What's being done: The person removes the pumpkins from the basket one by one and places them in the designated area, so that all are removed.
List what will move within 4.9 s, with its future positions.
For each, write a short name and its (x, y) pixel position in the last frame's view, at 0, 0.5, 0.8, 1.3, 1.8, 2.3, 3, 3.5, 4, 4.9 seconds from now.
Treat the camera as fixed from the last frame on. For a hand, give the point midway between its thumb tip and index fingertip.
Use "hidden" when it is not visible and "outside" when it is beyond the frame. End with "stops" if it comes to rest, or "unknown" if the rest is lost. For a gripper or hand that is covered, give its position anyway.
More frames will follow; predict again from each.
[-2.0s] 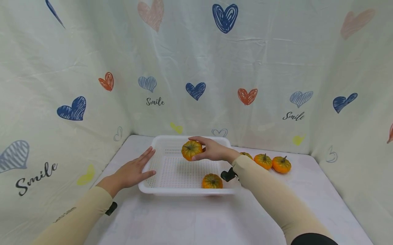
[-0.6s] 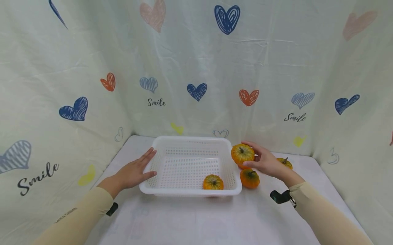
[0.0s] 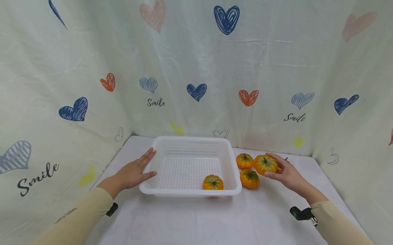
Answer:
small orange pumpkin: (265, 165) (271, 173) (272, 177) (272, 182) (270, 181) stops
right hand: (264, 164) (270, 172) (271, 177) (272, 181) (270, 181) (269, 181) (270, 182) (284, 178) (261, 148) (205, 166)

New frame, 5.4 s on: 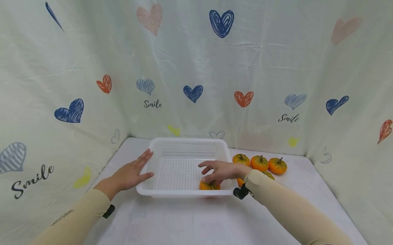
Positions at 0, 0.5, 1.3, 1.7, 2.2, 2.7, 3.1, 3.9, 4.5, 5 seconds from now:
small orange pumpkin: (209, 184) (205, 181) (205, 180) (200, 181) (191, 181) (191, 181) (189, 179) (189, 177) (188, 167) (191, 155)
right hand: (198, 175) (194, 173) (198, 168) (194, 171) (188, 175) (187, 180) (186, 179) (186, 177) (185, 167) (188, 156)

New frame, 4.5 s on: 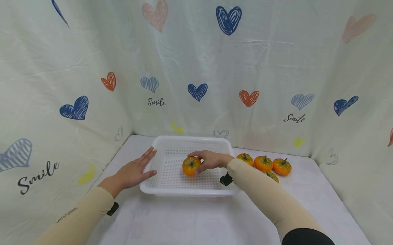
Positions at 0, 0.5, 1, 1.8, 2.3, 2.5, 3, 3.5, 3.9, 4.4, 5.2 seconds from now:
small orange pumpkin: (192, 166) (195, 155) (200, 151) (222, 146) (245, 155) (253, 157) (269, 164) (283, 171) (288, 176) (290, 179) (289, 182)
right hand: (188, 166) (192, 155) (197, 151) (221, 147) (245, 154) (253, 157) (272, 164) (285, 171) (290, 175) (292, 178) (291, 182)

